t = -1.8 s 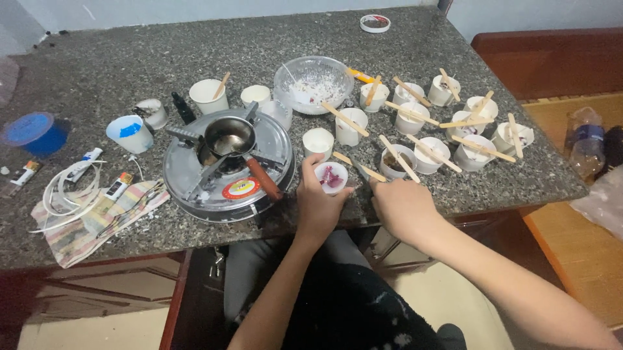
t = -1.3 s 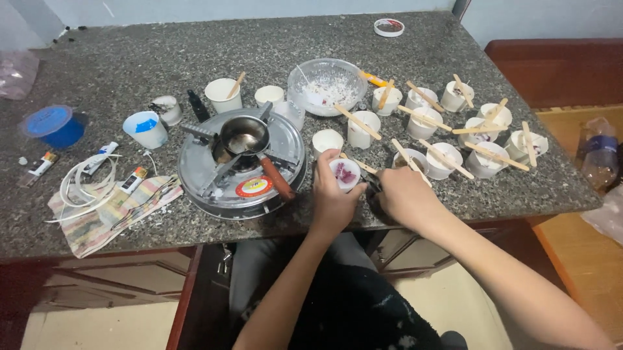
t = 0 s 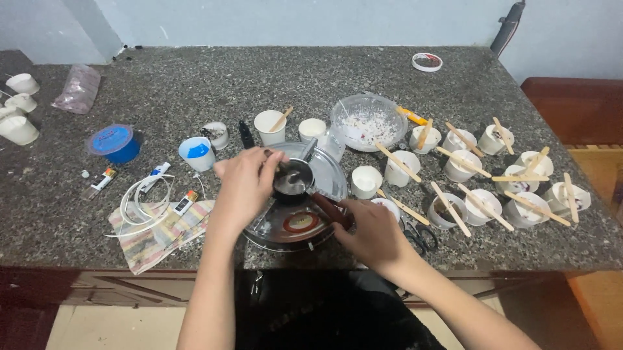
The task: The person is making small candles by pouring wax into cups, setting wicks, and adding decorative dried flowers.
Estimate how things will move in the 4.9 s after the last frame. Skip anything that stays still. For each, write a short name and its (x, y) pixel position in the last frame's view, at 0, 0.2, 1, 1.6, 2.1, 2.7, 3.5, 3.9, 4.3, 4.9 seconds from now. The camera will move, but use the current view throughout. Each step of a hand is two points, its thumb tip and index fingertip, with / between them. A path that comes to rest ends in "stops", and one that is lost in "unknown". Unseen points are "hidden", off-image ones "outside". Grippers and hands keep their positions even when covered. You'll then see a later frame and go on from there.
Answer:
small metal pot with wooden handle: (293, 180) (291, 180) (306, 153) (364, 143) (420, 137) (470, 170) (475, 178) (475, 177) (473, 178) (439, 138)
metal spoon: (288, 179) (283, 180) (293, 154) (348, 146) (402, 140) hidden hidden hidden hidden (426, 129)
left hand: (281, 151)/(284, 168) (269, 156)/(275, 162) (277, 164)/(286, 163) (338, 143)/(340, 143) (396, 144)/(395, 141) (442, 174)/(443, 167) (432, 192)/(434, 186) (431, 193)/(433, 191) (440, 191)/(443, 187) (422, 122)/(422, 126)
right hand: (332, 226)/(337, 210) (339, 220)/(341, 209) (376, 173)/(372, 160) (433, 167)/(431, 154) (490, 172)/(490, 157) (549, 215)/(543, 202) (553, 228)/(546, 219) (553, 228)/(545, 219) (551, 229)/(545, 221) (507, 180)/(515, 166)

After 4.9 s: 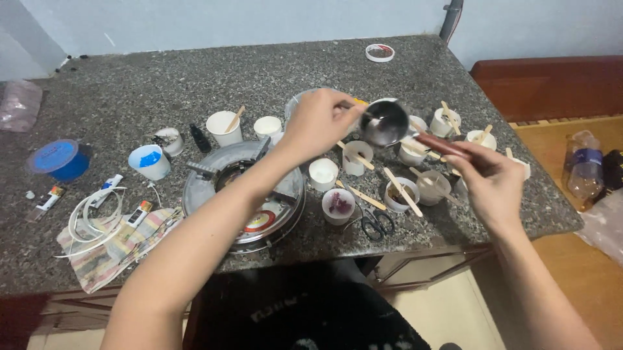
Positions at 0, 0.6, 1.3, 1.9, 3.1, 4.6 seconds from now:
small candle cup with purple flowers: (339, 206) (339, 206) (339, 206) (337, 206) (352, 185) outside
small metal pot with wooden handle: (385, 123) (322, 162) stops
metal spoon: (368, 116) (311, 153) (317, 153) (312, 160) (314, 172) (304, 173)
left hand: (363, 109)/(365, 113) (318, 136)/(312, 136) (323, 137)/(321, 137) (317, 147)/(310, 132) (300, 180)/(295, 162) (9, 213)/outside
right hand: (449, 158)/(455, 144) (371, 191)/(376, 177) (363, 210)/(368, 200) (327, 225)/(347, 186) (340, 205)/(380, 157) (362, 184)/(376, 148)

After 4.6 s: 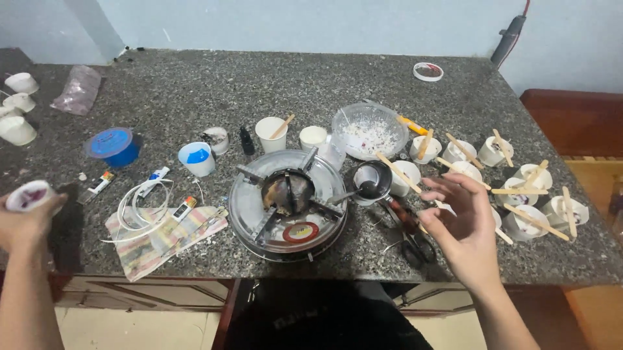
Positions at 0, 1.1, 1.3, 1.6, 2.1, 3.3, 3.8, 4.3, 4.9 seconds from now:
left hand: (65, 192)/(22, 193) (79, 190)/(74, 196) (122, 169)/(106, 174) (172, 158)/(160, 162) (178, 162)/(173, 150) (245, 174)/(244, 166) (241, 238)/(243, 236) (260, 234)/(246, 240) (249, 238)/(240, 239)
right hand: (425, 214)/(443, 179) (428, 218)/(425, 210) (427, 223)/(427, 252) (386, 261)/(387, 264) (363, 251)/(368, 235) (393, 224)/(404, 207) (309, 273)/(319, 268) (289, 279)/(298, 269) (286, 269)/(308, 273)

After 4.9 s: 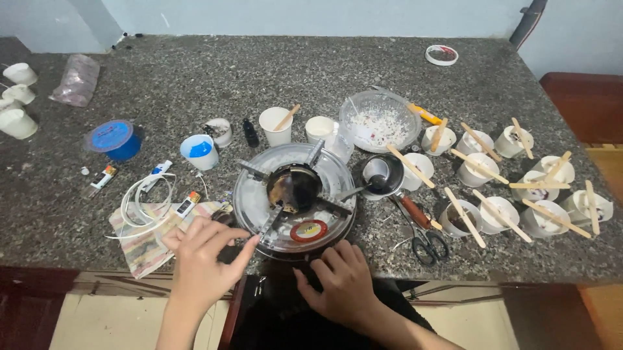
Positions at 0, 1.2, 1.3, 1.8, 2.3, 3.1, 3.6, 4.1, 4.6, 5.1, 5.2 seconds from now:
black-handled scissors: (424, 239) (424, 239) (424, 239) (424, 239) (424, 239) (424, 239) (425, 242) (427, 245) (434, 260) (463, 261) (460, 244)
left hand: (257, 239)/(248, 240) (209, 197)/(213, 192) (213, 195)/(217, 191) (219, 182)/(224, 186) (185, 193)/(182, 195) (192, 180)/(198, 175) (255, 166)/(256, 165) (394, 207)/(398, 198) (427, 201)/(412, 222) (383, 136)/(395, 139) (326, 106)/(329, 84)
right hand: (295, 271)/(319, 274) (416, 253)/(418, 238) (427, 260)/(432, 239) (416, 227)/(433, 208) (413, 216)/(425, 197) (456, 189)/(464, 173) (427, 259)/(433, 238) (426, 260)/(427, 230) (443, 284)/(429, 246) (469, 284)/(464, 260) (458, 268)/(457, 242)

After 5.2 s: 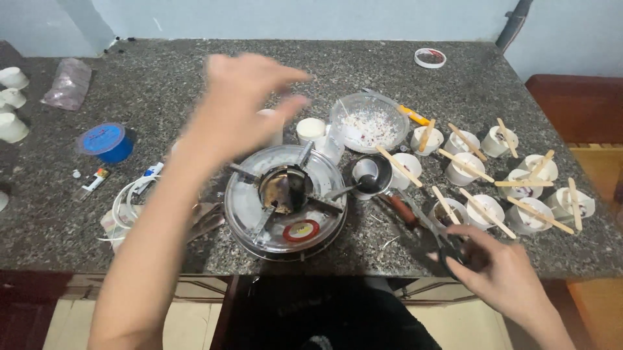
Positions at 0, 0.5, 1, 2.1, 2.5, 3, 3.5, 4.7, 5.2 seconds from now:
black-handled scissors: (437, 236) (362, 170) (348, 169) (331, 144) (340, 153) (344, 168) (345, 171) (349, 172) (352, 162)
white cup with blue wax: (190, 155) (190, 155) (195, 156) (295, 147) (311, 151) (316, 158) (320, 161) (325, 162) (330, 148)
piece of blue wax: hidden hidden hidden (292, 145) (306, 153) (311, 159) (313, 163) (319, 165) (326, 154)
left hand: (309, 106)/(312, 85) (189, 156)/(168, 125) (210, 166)/(185, 142) (304, 174)/(303, 124) (315, 182)/(319, 131) (326, 187)/(326, 135) (330, 187)/(327, 135) (334, 192)/(333, 132) (337, 178)/(335, 123)
right hand: (442, 263)/(442, 238) (378, 192)/(373, 168) (371, 197)/(369, 168) (361, 167)/(349, 123) (367, 174)/(390, 156) (369, 185)/(401, 167) (374, 179)/(400, 165) (376, 193)/(389, 176) (371, 191)/(381, 168)

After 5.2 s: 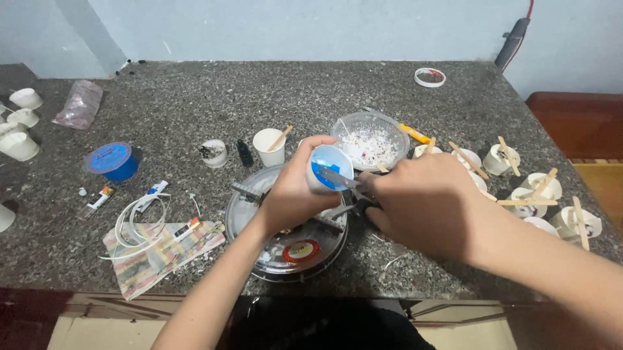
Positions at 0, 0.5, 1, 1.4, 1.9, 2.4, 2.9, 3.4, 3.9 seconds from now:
black-handled scissors: (350, 185) (365, 182) (369, 187) (366, 185) (384, 182) (375, 184) (378, 184) (374, 189) (364, 192)
white cup with blue wax: (330, 169) (321, 166) (330, 173) (328, 168) (327, 165) (327, 172) (338, 179) (344, 179) (342, 174)
piece of blue wax: (326, 175) (320, 166) (327, 173) (325, 168) (325, 164) (322, 172) (334, 179) (342, 178) (342, 176)
left hand: (338, 199)/(336, 144) (335, 194)/(328, 140) (342, 202)/(335, 146) (342, 200)/(333, 142) (344, 196)/(334, 140) (334, 202)/(332, 144) (342, 212)/(347, 151) (352, 211)/(352, 156) (349, 201)/(344, 151)
right hand: (372, 212)/(381, 188) (381, 204)/(370, 184) (383, 207)/(371, 200) (382, 212)/(370, 198) (395, 202)/(372, 182) (399, 212)/(392, 177) (404, 215)/(404, 188) (396, 216)/(421, 212) (381, 211)/(390, 200)

